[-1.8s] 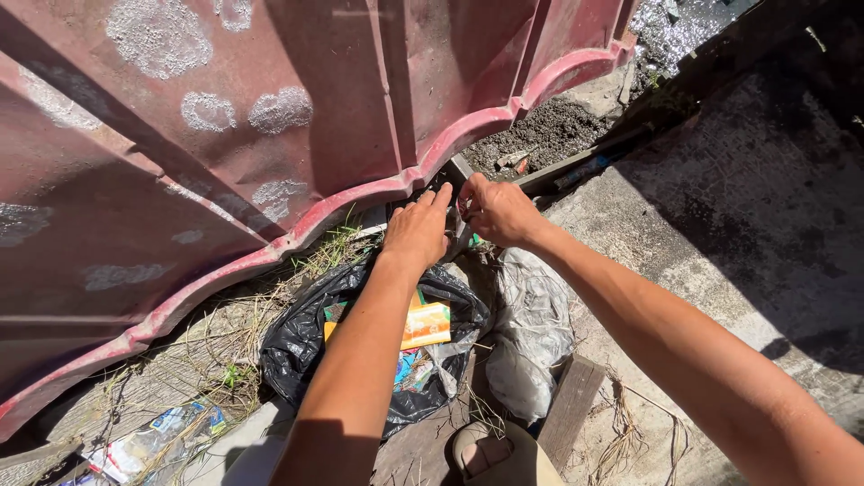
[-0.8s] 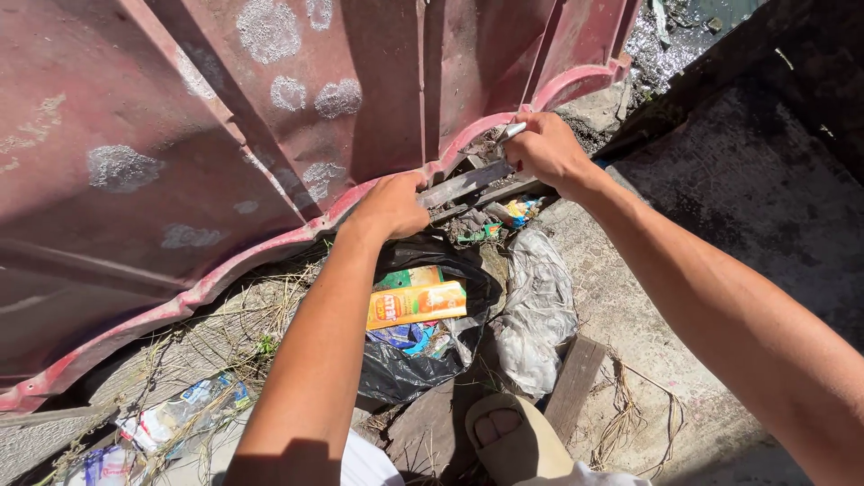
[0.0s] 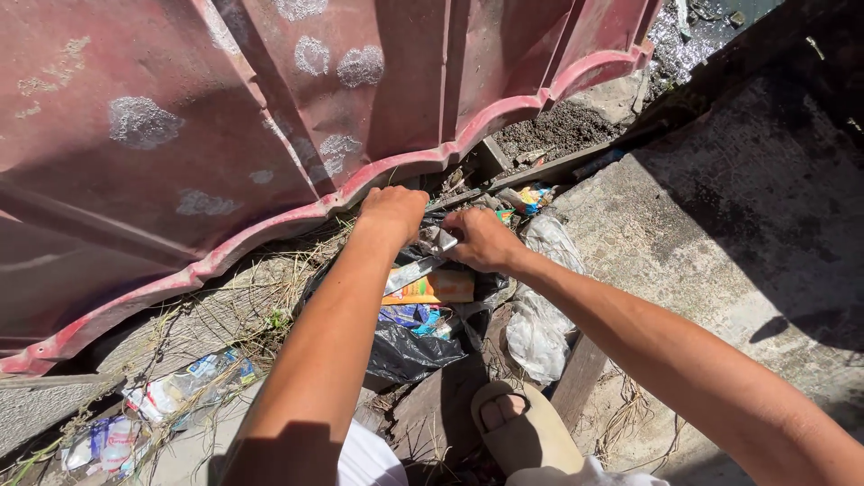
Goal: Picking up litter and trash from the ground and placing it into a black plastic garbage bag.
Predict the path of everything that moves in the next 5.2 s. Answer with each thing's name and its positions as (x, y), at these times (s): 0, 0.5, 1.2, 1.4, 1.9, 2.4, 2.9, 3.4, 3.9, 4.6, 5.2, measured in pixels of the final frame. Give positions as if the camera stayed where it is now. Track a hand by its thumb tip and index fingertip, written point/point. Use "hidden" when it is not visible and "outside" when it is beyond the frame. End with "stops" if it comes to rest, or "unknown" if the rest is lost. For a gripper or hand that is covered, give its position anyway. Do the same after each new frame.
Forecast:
long silver wrapper strip: (416, 270) (422, 261) (363, 223) stops
left hand: (405, 232)/(417, 212) (419, 227)/(428, 214) (432, 237)/(433, 219) (433, 239)/(433, 215) (453, 221)/(454, 192) (449, 214)/(453, 194) (444, 212)/(449, 194) (437, 213)/(443, 194) (459, 224)/(478, 212) (462, 221)/(471, 218) (472, 235)/(467, 222)
right hand: (445, 256)/(446, 234) (453, 237)/(449, 233) (499, 202)/(486, 197) (547, 183)/(533, 174) (521, 203)/(513, 200) (521, 200)/(514, 207) (486, 202)/(478, 202) (489, 205)/(491, 203) (493, 212)/(478, 202) (486, 209)/(482, 194) (491, 209)/(487, 195)

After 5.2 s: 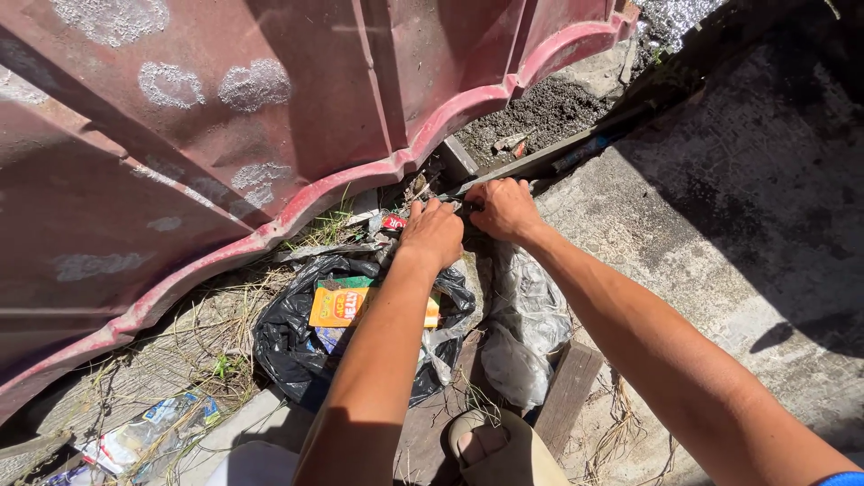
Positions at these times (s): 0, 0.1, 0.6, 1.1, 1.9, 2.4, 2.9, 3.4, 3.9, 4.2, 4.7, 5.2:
black plastic garbage bag: (359, 328) (359, 328) (359, 328) (359, 328) (359, 328) (359, 328) (381, 340) (372, 333) (378, 322) (376, 303) stops
muddy toy piece with black wheels: hidden hidden (484, 234) (489, 218) (418, 257) (400, 311) (425, 342) stops
left hand: (456, 250)/(450, 234) (457, 249)/(450, 236) (463, 223)/(466, 219) (459, 219)/(458, 216) (369, 250)/(376, 256) (349, 308)/(337, 299) (411, 274)/(395, 263) (394, 257)/(390, 192) (450, 270)/(411, 212) (358, 251)/(346, 239) (325, 270)/(308, 255) (303, 313)/(297, 308)
right hand: (476, 218)/(471, 202) (478, 217)/(472, 201) (501, 204)/(488, 185) (509, 204)/(499, 178) (455, 241)/(448, 220) (421, 299)/(429, 280) (432, 237)/(422, 238) (422, 229)/(419, 217) (448, 245)/(432, 214) (447, 234)/(436, 215) (440, 225)/(445, 220) (432, 188)/(437, 203)

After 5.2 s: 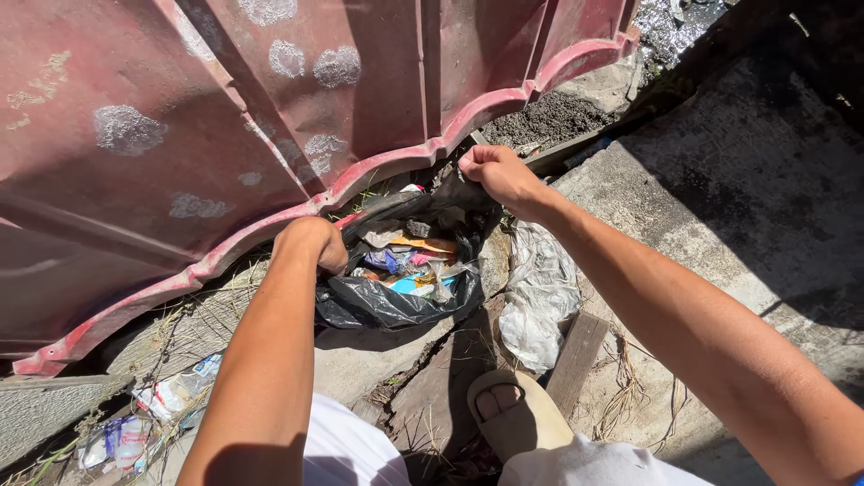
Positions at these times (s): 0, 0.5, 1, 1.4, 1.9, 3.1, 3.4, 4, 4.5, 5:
black plastic garbage bag: (402, 263) (411, 298) (423, 288) (424, 290) (433, 322) (438, 329) stops
long red and white wrapper: (365, 212) (365, 212) (365, 212) (365, 212) (365, 212) (365, 212) (354, 183) (353, 192) (362, 208) (417, 176)
small pale blue wrapper: hidden (432, 212) (432, 212) (432, 212) (432, 212) (432, 212) (414, 201) hidden hidden hidden
left hand: (335, 270)/(328, 268) (333, 322)/(317, 316) (376, 281)/(360, 250) (362, 255)/(360, 256) (385, 297)/(364, 274) (383, 237)/(385, 228) (382, 245)/(387, 228) (388, 244)/(391, 221) (402, 246)/(400, 234) (420, 198)/(414, 194)
right hand: (456, 160)/(458, 175) (475, 278)/(477, 267) (461, 228)/(465, 213) (464, 228)/(464, 242) (463, 225)/(475, 236) (440, 214)/(436, 211) (431, 230)/(429, 226) (423, 230)/(431, 226) (425, 225)/(437, 227) (436, 178)/(432, 201)

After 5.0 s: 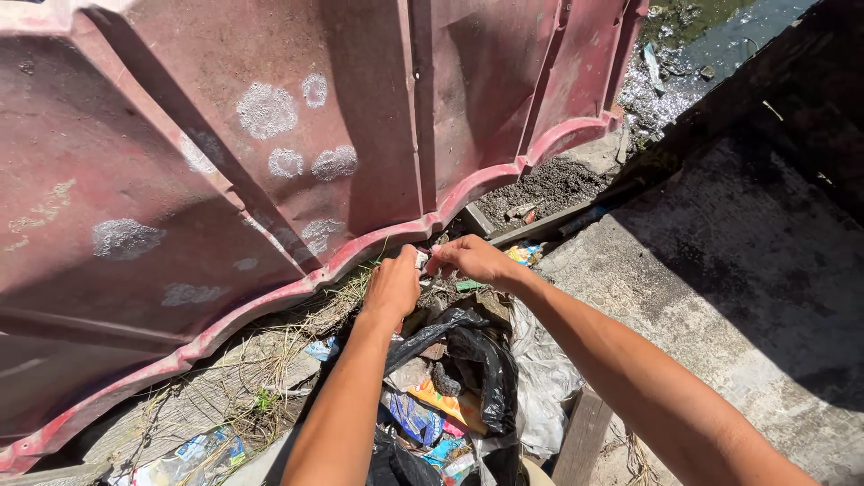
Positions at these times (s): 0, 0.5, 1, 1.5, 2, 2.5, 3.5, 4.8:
long red and white wrapper: (416, 267) (444, 302) (454, 272) (425, 378) (440, 399) (443, 411) stops
small pale blue wrapper: hidden (482, 277) (523, 333) (481, 430) hidden hidden hidden hidden
blue and yellow wrapper: (524, 254) (524, 254) (524, 254) (524, 254) (520, 250) (515, 246) (523, 246) (509, 243)
green wrapper: (468, 285) (468, 285) (468, 285) (468, 285) (468, 285) (468, 285) (468, 285) (518, 267)
left hand: (417, 270)/(411, 266) (445, 268)/(447, 259) (436, 248)/(434, 239) (409, 381)/(403, 369) (408, 401)/(384, 361) (458, 287)/(461, 279) (479, 279)/(482, 272) (441, 282)/(442, 274)
right hand: (434, 250)/(430, 272) (461, 280)/(453, 277) (467, 273)/(464, 273) (454, 377)/(451, 361) (489, 273)/(488, 266) (515, 269)/(508, 259) (503, 266)/(519, 274) (541, 238)/(529, 231)

